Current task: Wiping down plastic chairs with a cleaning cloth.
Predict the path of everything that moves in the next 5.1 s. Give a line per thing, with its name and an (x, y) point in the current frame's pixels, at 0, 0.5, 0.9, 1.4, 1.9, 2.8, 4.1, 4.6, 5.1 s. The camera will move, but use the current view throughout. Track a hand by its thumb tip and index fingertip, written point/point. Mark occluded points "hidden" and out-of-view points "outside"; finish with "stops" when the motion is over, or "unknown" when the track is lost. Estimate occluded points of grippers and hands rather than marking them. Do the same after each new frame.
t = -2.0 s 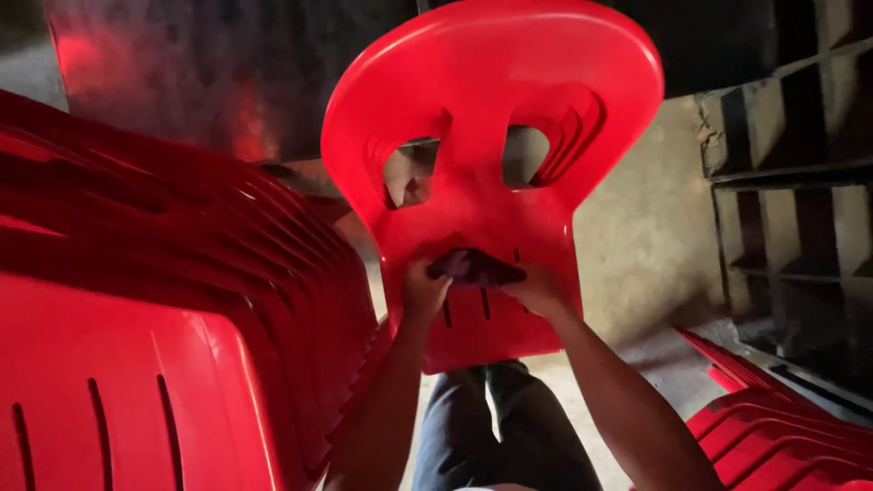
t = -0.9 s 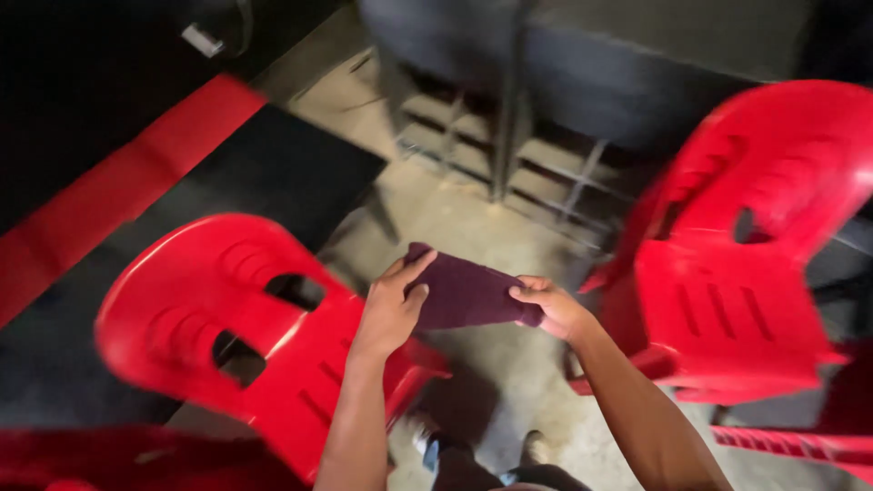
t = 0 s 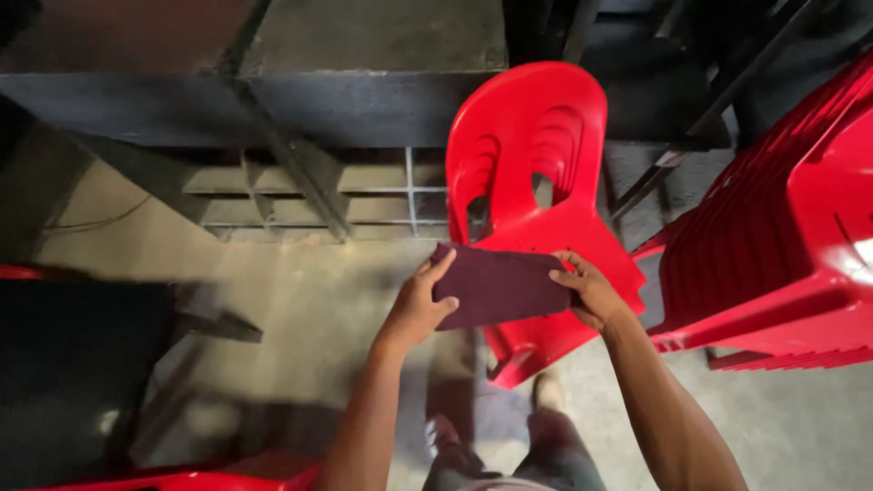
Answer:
dark purple cleaning cloth: (501, 285) (537, 237) (533, 227) (550, 205) (592, 204) (510, 250) (575, 267) (526, 281) (502, 216)
left hand: (455, 298)/(451, 246) (497, 262)/(486, 221) (527, 269)/(511, 245) (558, 214)/(545, 197) (598, 218)/(589, 198) (515, 269)/(500, 245) (583, 288)/(579, 261) (532, 314)/(517, 281) (508, 225)/(495, 210)
right hand: (552, 270)/(550, 252) (582, 222)/(587, 202) (569, 233)/(571, 208) (554, 213)/(554, 189) (598, 215)/(601, 191) (514, 260)/(510, 235) (588, 282)/(588, 259) (531, 296)/(525, 270) (506, 230)/(498, 205)

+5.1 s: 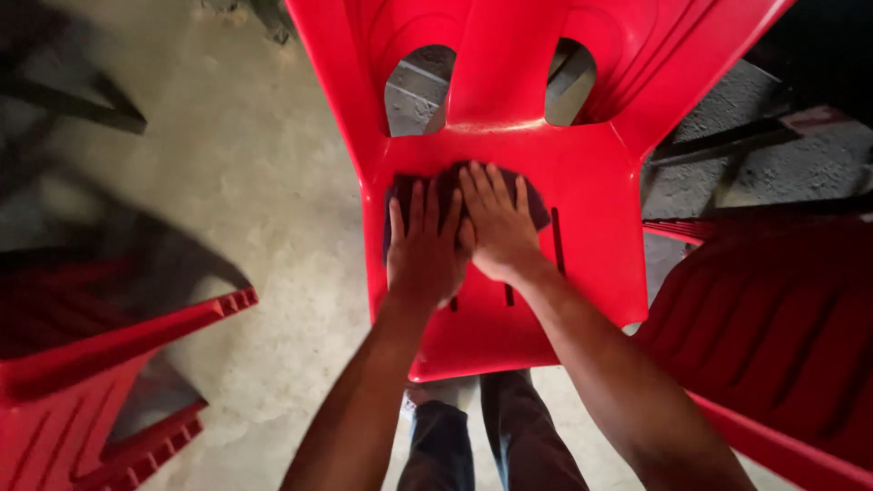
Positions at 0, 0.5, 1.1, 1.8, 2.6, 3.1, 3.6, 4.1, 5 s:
dark purple cleaning cloth: (464, 205) (469, 192) (572, 317) (546, 151) (510, 357) (426, 199) (435, 174) (479, 338) (485, 193)
left hand: (465, 230)/(453, 191) (478, 217)/(461, 177) (582, 355)/(575, 311) (557, 172)/(553, 133) (514, 406)/(516, 364) (418, 246)/(425, 198) (432, 212)/(430, 171) (464, 396)/(470, 342) (485, 219)/(488, 177)
right hand: (465, 226)/(465, 175) (478, 211)/(476, 168) (578, 339)/(595, 296) (554, 163)/(566, 115) (519, 386)/(538, 337) (427, 229)/(433, 175) (433, 204)/(446, 153) (478, 371)/(490, 326) (487, 210)/(499, 163)

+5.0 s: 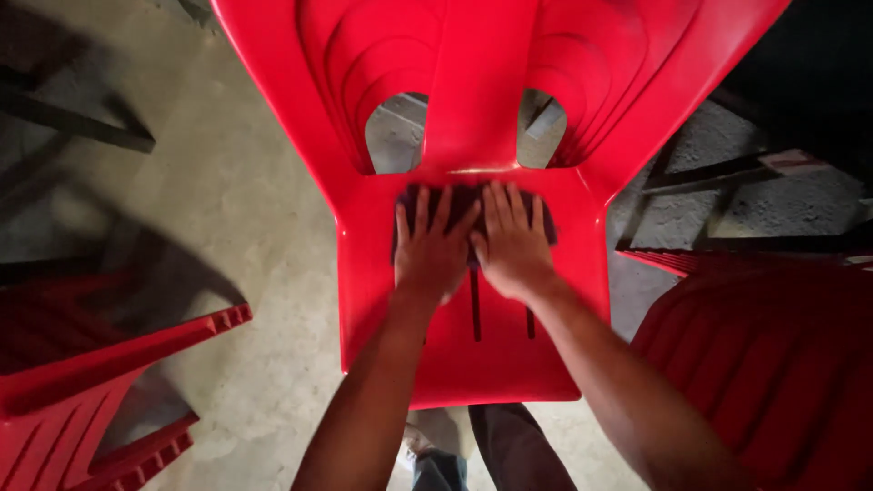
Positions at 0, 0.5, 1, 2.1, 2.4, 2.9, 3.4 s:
dark purple cleaning cloth: (473, 218) (477, 210) (479, 347) (471, 219) (476, 208) (474, 239) (486, 369)
red plastic chair: (471, 185) (471, 185) (471, 185) (471, 185) (463, 185) (459, 222) (446, 398)
left hand: (471, 245)/(476, 204) (472, 238)/(479, 197) (468, 399)/(476, 361) (440, 263)/(453, 218) (387, 262)/(326, 236) (378, 290)/(353, 278) outside/(259, 476)
right hand: (474, 236)/(488, 191) (480, 232)/(496, 187) (482, 377)/(504, 334) (481, 245)/(501, 195) (559, 238)/(612, 218) (569, 266)/(589, 248) (685, 440)/(669, 381)

